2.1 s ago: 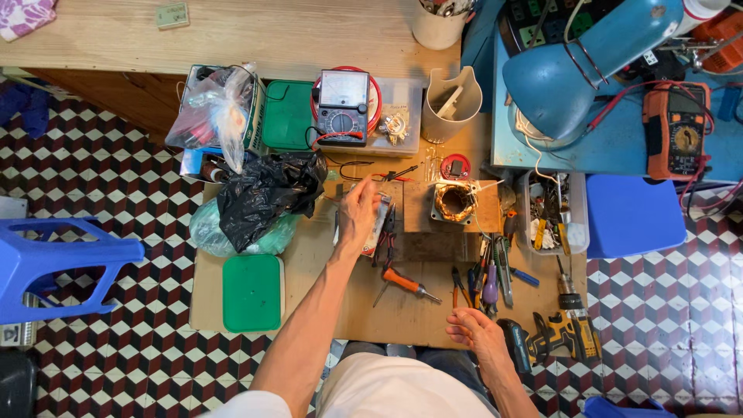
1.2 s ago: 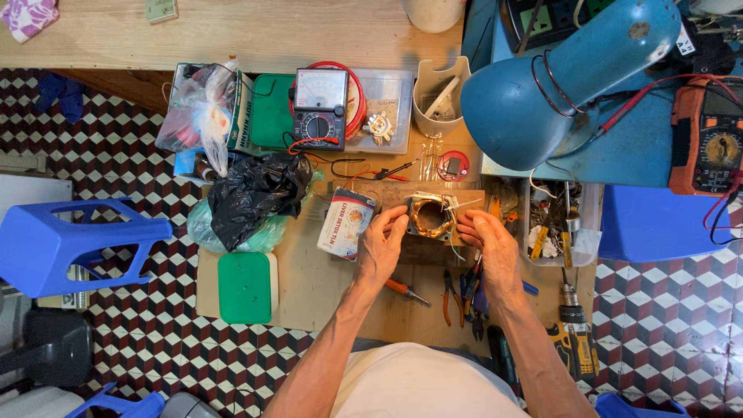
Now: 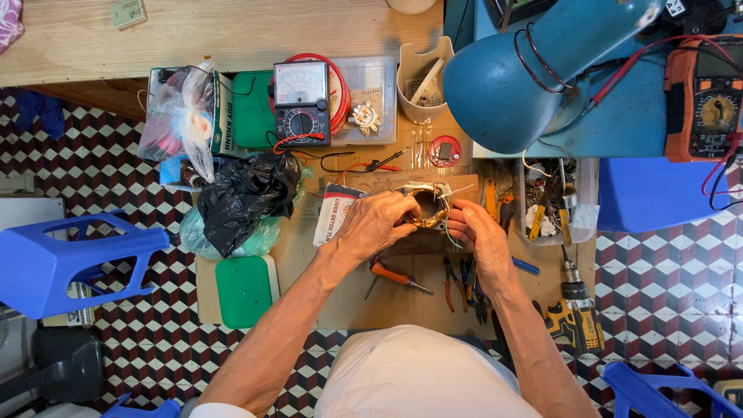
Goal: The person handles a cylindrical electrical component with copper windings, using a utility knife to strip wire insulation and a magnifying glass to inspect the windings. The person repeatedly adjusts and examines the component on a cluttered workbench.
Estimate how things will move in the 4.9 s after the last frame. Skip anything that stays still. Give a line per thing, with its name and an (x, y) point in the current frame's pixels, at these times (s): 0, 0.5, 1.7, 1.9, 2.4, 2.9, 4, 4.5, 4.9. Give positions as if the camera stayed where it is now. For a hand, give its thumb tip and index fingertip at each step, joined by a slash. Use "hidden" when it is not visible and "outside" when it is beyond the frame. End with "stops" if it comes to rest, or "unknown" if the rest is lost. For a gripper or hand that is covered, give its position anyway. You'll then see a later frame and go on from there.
motor stator with copper windings: (426, 206) (426, 205) (439, 207) (442, 198) (439, 208) (443, 214) (450, 195) (464, 193) (467, 194)
left hand: (413, 230)/(413, 213) (413, 233)/(414, 208) (445, 230)/(430, 176) (455, 223)/(427, 167) (454, 238)/(418, 180) (454, 244)/(422, 187) (455, 225)/(418, 167) (456, 229)/(448, 196) (458, 224)/(451, 207)
right hand: (469, 211)/(457, 202) (468, 209)/(456, 201) (478, 213)/(478, 187) (509, 226)/(527, 198) (452, 243)/(456, 214) (451, 240)/(451, 226) (485, 169)/(453, 156) (490, 171)/(459, 157) (490, 171)/(458, 161)

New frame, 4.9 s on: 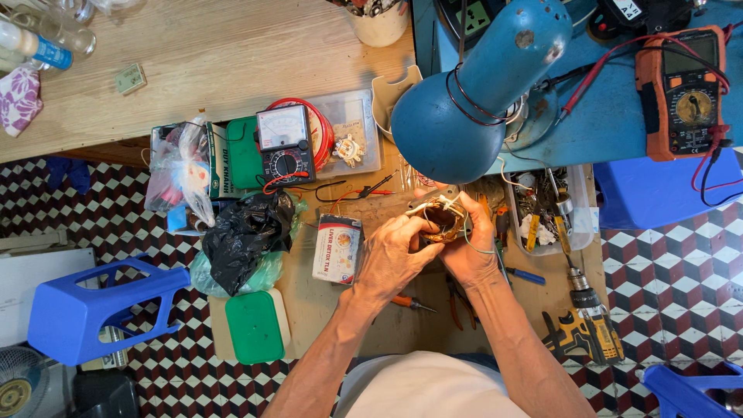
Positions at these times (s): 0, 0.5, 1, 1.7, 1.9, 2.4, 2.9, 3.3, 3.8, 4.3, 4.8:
motor stator with copper windings: (441, 218) (439, 220) (437, 219) (434, 220) (431, 222) (431, 227) (433, 228) (433, 226) (434, 228) (421, 228) (417, 226)
left hand: (439, 248)/(431, 231) (440, 250)/(433, 234) (438, 248)/(432, 236) (432, 249)/(429, 239) (428, 252)/(424, 244) (426, 259)/(417, 252) (431, 259)/(429, 258) (428, 254)/(429, 258) (432, 256)/(429, 259) (427, 253)/(422, 241) (423, 253)/(418, 241)
right hand: (466, 192)/(435, 185) (462, 195)/(435, 188) (461, 195)/(433, 186) (459, 196)/(432, 186) (457, 199)/(430, 188) (457, 201)/(428, 189) (460, 200)/(430, 184) (461, 201)/(430, 184) (460, 203)/(430, 188) (450, 206)/(420, 195) (440, 207)/(423, 206)

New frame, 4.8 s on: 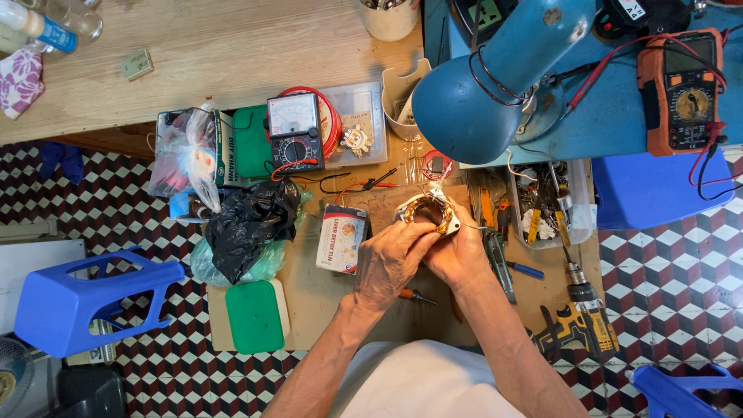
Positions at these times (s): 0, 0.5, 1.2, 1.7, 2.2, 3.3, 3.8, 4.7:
motor stator with copper windings: (427, 214) (426, 214) (427, 218) (437, 217) (440, 224) (439, 229) (430, 229) (415, 234)
left hand: (435, 238)/(430, 226) (429, 240)/(424, 229) (408, 235)/(415, 221) (413, 244)/(407, 232) (418, 249)/(409, 241) (439, 257)/(427, 234) (435, 261)/(431, 245) (439, 263)/(396, 203)
right hand: (449, 197)/(432, 195) (451, 197)/(428, 193) (459, 196)/(432, 192) (466, 197)/(436, 190) (467, 199)/(432, 189) (465, 204)/(429, 197) (456, 206)/(424, 204) (446, 209)/(418, 208)

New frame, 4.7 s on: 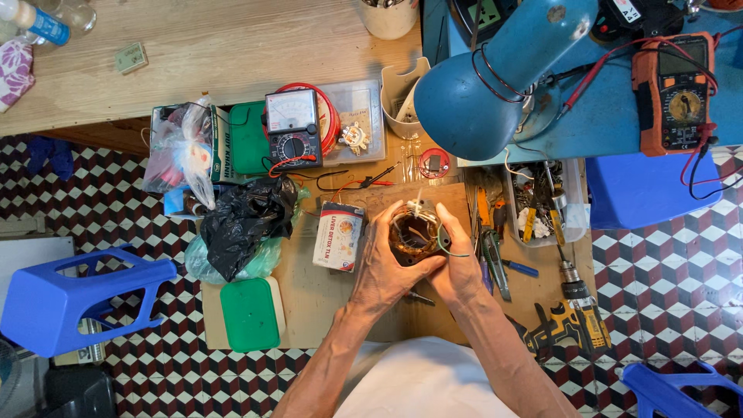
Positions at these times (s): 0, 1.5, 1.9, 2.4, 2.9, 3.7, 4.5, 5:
motor stator with copper windings: (414, 232) (382, 232) (384, 236) (401, 233) (406, 245) (395, 238) (411, 234) (412, 235)
left hand: (438, 261)/(396, 202) (340, 222)/(410, 225) (344, 225)/(414, 231) (368, 224)/(417, 229) (378, 234)/(419, 233) (360, 228)/(415, 237) (379, 223)/(426, 234) (383, 224)/(425, 235)
right hand: (445, 207)/(417, 206) (468, 229)/(448, 221) (461, 229)/(443, 221) (427, 226)/(433, 205) (423, 237)/(422, 216) (418, 229)/(418, 212) (433, 218)/(419, 219) (435, 222)/(418, 222)

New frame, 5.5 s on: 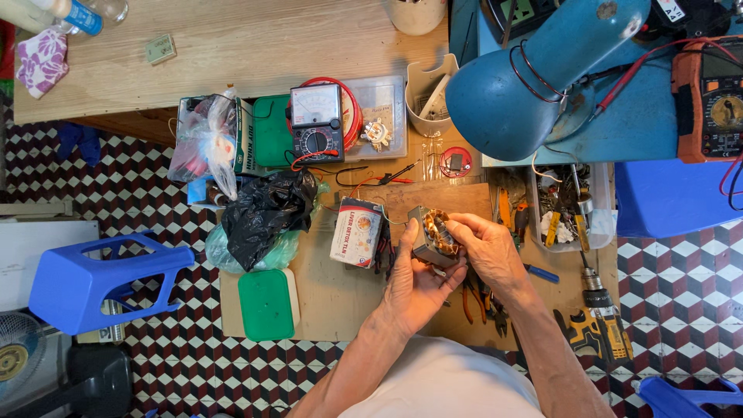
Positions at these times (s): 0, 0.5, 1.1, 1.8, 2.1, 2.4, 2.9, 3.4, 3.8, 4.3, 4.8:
motor stator with copper windings: (434, 236) (433, 236) (428, 236) (443, 223) (439, 216) (445, 210) (451, 210) (450, 207) (450, 207) (456, 205) (451, 209)
left hand: (408, 224)/(446, 235) (408, 225)/(443, 233) (417, 234)/(434, 243) (448, 235)/(444, 222) (466, 231)/(433, 206) (463, 226)/(432, 193) (467, 226)/(439, 188) (417, 213)/(415, 199) (421, 208)/(422, 197) (449, 198)/(443, 180) (443, 204)/(434, 189)
right hand: (452, 225)/(442, 221) (450, 226)/(443, 218) (438, 256)/(445, 213) (466, 235)/(461, 207) (488, 231)/(487, 202) (523, 225)/(521, 203) (481, 222)/(491, 199) (511, 232)/(525, 209) (508, 242)/(522, 219) (487, 232)/(495, 220) (477, 208)/(472, 192)

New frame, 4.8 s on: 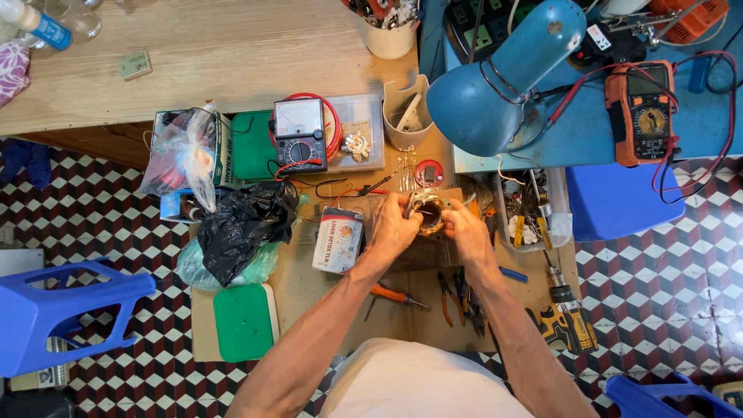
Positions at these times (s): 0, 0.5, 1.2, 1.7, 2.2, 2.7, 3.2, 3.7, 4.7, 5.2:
green-handled utility knife: (486, 272) (486, 272) (486, 272) (486, 272) (486, 272) (486, 272) (486, 272) (486, 264) (475, 292) (448, 250)
left hand: (419, 211)/(410, 198) (416, 231)/(410, 225) (429, 248)/(430, 231) (426, 242)/(424, 237) (424, 243)/(422, 241) (424, 247)/(422, 243) (424, 252)/(425, 247) (426, 250)/(428, 238) (436, 233)/(434, 226) (436, 234)/(434, 228)
right hand: (450, 212)/(445, 200) (436, 195)/(426, 192) (448, 238)/(440, 237) (439, 242)/(438, 243) (438, 241)/(444, 247) (436, 244)/(441, 251) (437, 247)/(435, 249) (502, 264)/(477, 261) (468, 262)/(458, 249) (441, 250)/(465, 221)

